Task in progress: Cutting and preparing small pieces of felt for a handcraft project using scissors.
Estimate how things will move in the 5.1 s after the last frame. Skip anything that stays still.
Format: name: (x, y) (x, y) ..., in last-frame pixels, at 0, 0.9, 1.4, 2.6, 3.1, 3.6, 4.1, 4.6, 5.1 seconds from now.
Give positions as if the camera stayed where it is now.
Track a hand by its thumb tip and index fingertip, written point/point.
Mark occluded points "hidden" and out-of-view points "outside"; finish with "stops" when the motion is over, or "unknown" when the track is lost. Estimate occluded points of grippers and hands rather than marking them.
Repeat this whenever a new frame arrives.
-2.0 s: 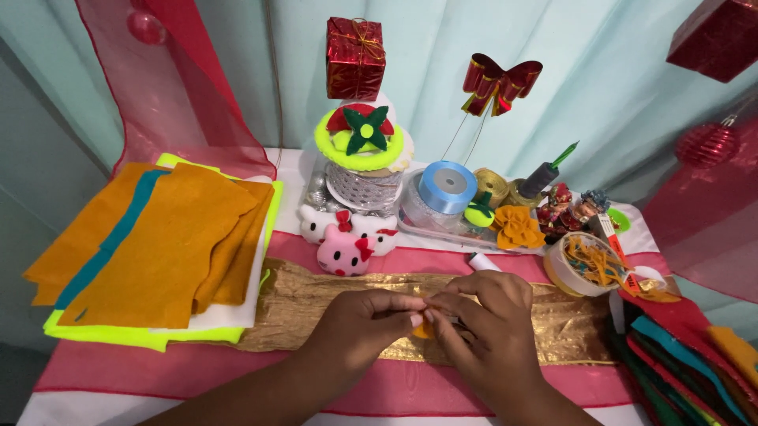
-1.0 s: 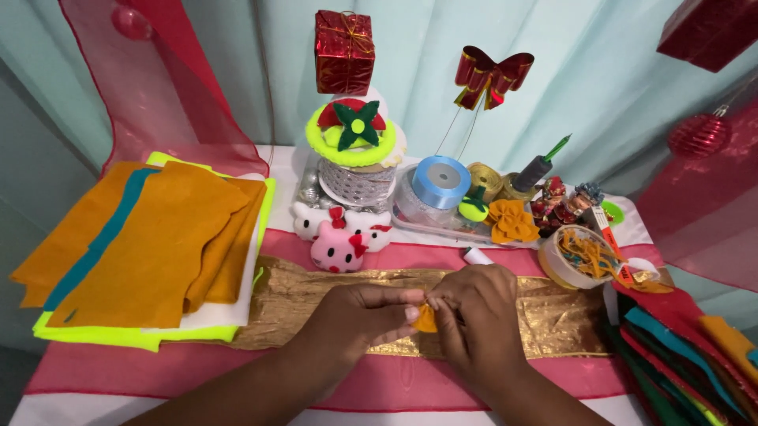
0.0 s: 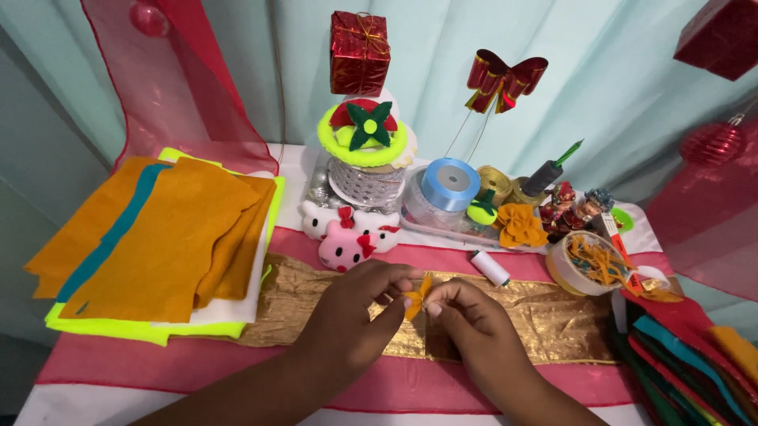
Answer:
small orange felt bow: (417, 298) (426, 301) (426, 294) (428, 311) (430, 309) (435, 314) (434, 311) (436, 313) (443, 319)
left hand: (408, 299)/(422, 275) (416, 313)/(426, 304) (427, 309)/(418, 315) (419, 313)/(420, 312) (416, 307)/(419, 307) (422, 322)/(428, 315) (418, 311)/(421, 309) (415, 317)/(420, 313) (417, 328)/(423, 329)
right hand: (431, 303)/(432, 313) (435, 306)/(431, 315) (430, 308)/(427, 316) (437, 320)/(436, 308) (448, 323)/(448, 316) (459, 314)/(456, 315) (463, 313)/(457, 313) (468, 314)/(466, 308) (474, 315)/(475, 311)

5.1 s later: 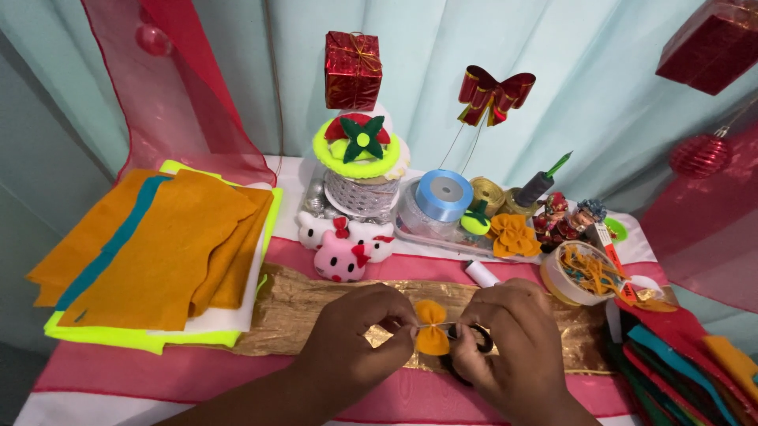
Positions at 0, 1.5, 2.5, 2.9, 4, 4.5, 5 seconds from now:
small orange felt bow: (431, 327) (421, 333) (391, 284) (403, 297) (415, 318) (390, 282) (393, 287)
black-handled scissors: (464, 343) (464, 343) (455, 319) (479, 300) (447, 317) (432, 326) (432, 324)
left hand: (406, 335)/(411, 336) (418, 330)/(423, 300) (387, 286)/(381, 264) (402, 306)/(399, 272) (404, 323)/(414, 297) (380, 288)/(385, 245) (385, 294)/(389, 247)
right hand: (462, 322)/(463, 318) (447, 320)/(436, 317) (473, 342)/(455, 298) (461, 325)/(470, 268) (443, 339)/(454, 287) (429, 362)/(435, 329) (445, 353)/(434, 318)

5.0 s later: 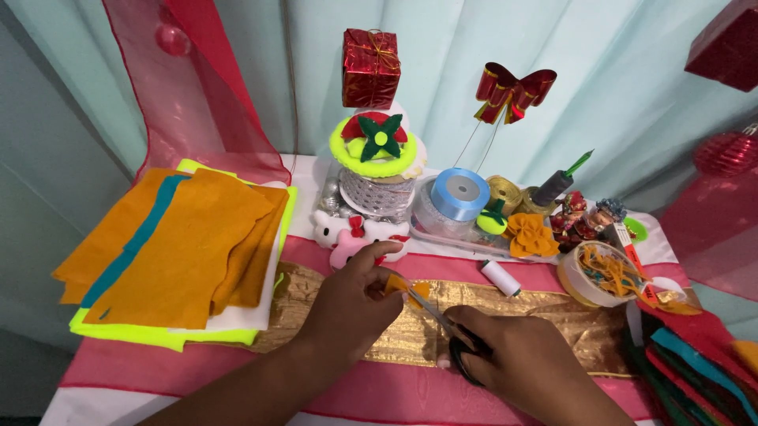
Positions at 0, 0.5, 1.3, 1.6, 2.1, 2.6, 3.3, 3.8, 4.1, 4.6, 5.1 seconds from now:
small orange felt bow: (409, 289) (409, 290) (395, 271) (402, 279) (408, 282) (408, 282) (413, 286) (387, 265) (390, 266) (383, 259) (384, 262)
black-handled scissors: (452, 329) (452, 329) (452, 330) (453, 329) (452, 327) (452, 325) (477, 311) (461, 321) (465, 324) (471, 329) (471, 329)
left hand: (401, 296)/(404, 249) (401, 297)/(403, 251) (406, 284)/(409, 265) (412, 292)/(411, 269) (410, 292)/(413, 271) (410, 293)/(415, 273) (407, 292)/(412, 278) (391, 271)/(396, 257) (387, 273)/(399, 261) (378, 268)/(394, 252) (383, 269)/(397, 254)
right hand: (460, 356)/(449, 320) (459, 350)/(447, 312) (457, 360)/(448, 323) (461, 358)/(450, 325) (449, 355)/(452, 316) (457, 353)/(451, 312) (471, 341)/(470, 295) (475, 343)/(466, 321) (429, 315)/(423, 302) (408, 294)/(399, 293) (454, 265)/(447, 266)

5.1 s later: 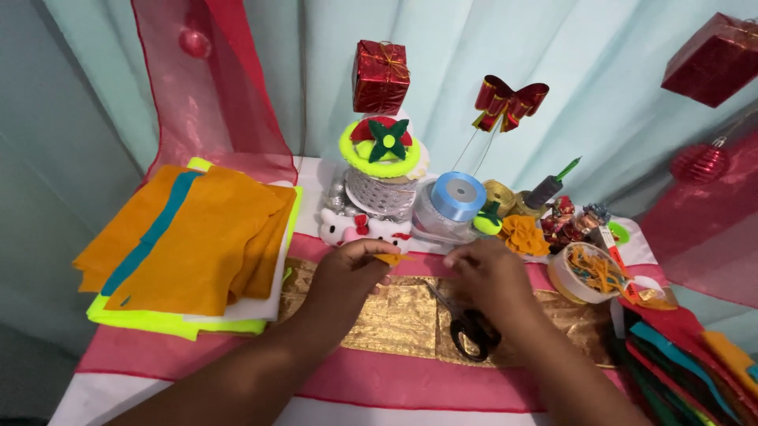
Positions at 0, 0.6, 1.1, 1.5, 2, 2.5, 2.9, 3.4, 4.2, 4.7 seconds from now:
small orange felt bow: (390, 258) (396, 266) (394, 267) (400, 280) (411, 300) (427, 314) (431, 288) (454, 262) hidden hidden
left hand: (389, 264)/(402, 251) (392, 274)/(405, 259) (394, 275)/(402, 261) (401, 285)/(409, 276) (402, 306)/(419, 294) (413, 307)/(424, 293) (419, 290)/(421, 294) (402, 277)/(405, 288) (397, 271)/(404, 285) (397, 271)/(404, 286)
right hand: (453, 264)/(446, 264) (414, 283)/(405, 274) (492, 240)/(490, 239) (641, 251)/(611, 254) (531, 239)/(526, 238) (435, 300)/(440, 299) (456, 272)/(452, 285) (481, 261)/(478, 263) (547, 225)/(547, 231) (558, 223)/(553, 226)

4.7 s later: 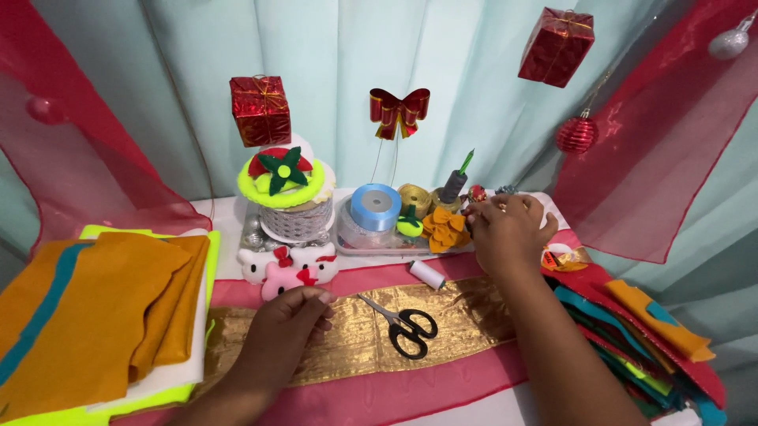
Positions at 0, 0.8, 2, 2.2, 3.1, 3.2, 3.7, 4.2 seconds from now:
white thread spool: (426, 275) (426, 275) (362, 306) (358, 300) (345, 299) (344, 298) (340, 288) (337, 290)
left hand: (325, 297)/(335, 310) (329, 300)/(338, 310) (359, 328)/(349, 307) (357, 319)/(346, 300) (334, 305)/(335, 298) (334, 303)/(335, 298) (332, 298)/(331, 287) (323, 295)/(332, 287)
right hand: (475, 212)/(472, 216) (440, 255)/(446, 263) (355, 346)/(349, 267) (348, 320)/(335, 324) (506, 211)/(494, 220) (515, 214)/(514, 223) (607, 198)/(594, 207) (642, 195)/(628, 227)

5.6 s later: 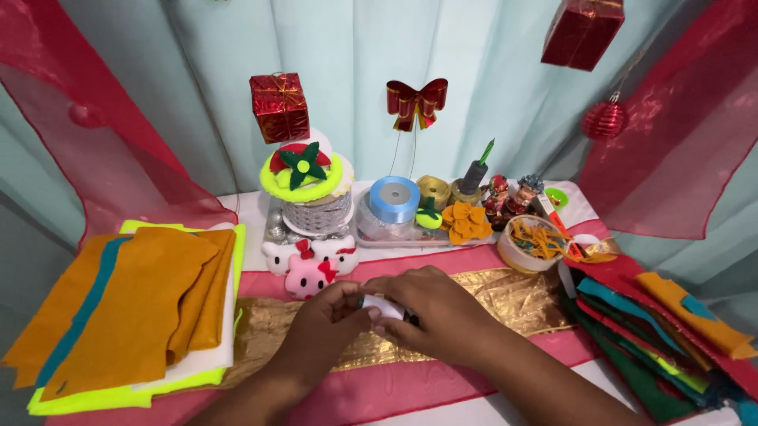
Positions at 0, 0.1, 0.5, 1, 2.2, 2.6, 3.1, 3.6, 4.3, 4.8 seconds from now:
black-handled scissors: (417, 319) (417, 319) (417, 319) (417, 319) (417, 319) (417, 319) (422, 321) (419, 314) (420, 321) (465, 300)
white thread spool: (384, 309) (383, 307) (380, 307) (384, 271) (387, 260) stops
orange felt sheet: (124, 310) (124, 310) (124, 310) (124, 310) (124, 310) (124, 310) (124, 310) (124, 310) (141, 283) (296, 270)
left hand: (377, 311)/(377, 302) (376, 308)/(377, 300) (375, 306)/(372, 302) (359, 292)/(361, 276) (329, 281)/(335, 271) (315, 271)/(335, 261) (331, 260)/(344, 247) (355, 281)/(365, 274) (150, 308)/(146, 336) (253, 239)/(252, 198)
right hand: (375, 320)/(361, 290) (377, 324)/(364, 292) (379, 329)/(361, 289) (392, 281)/(389, 252) (399, 289)/(402, 285) (404, 308)/(394, 296) (434, 292)/(429, 291) (432, 336)/(418, 305) (436, 342)/(423, 316) (489, 305)/(458, 295)

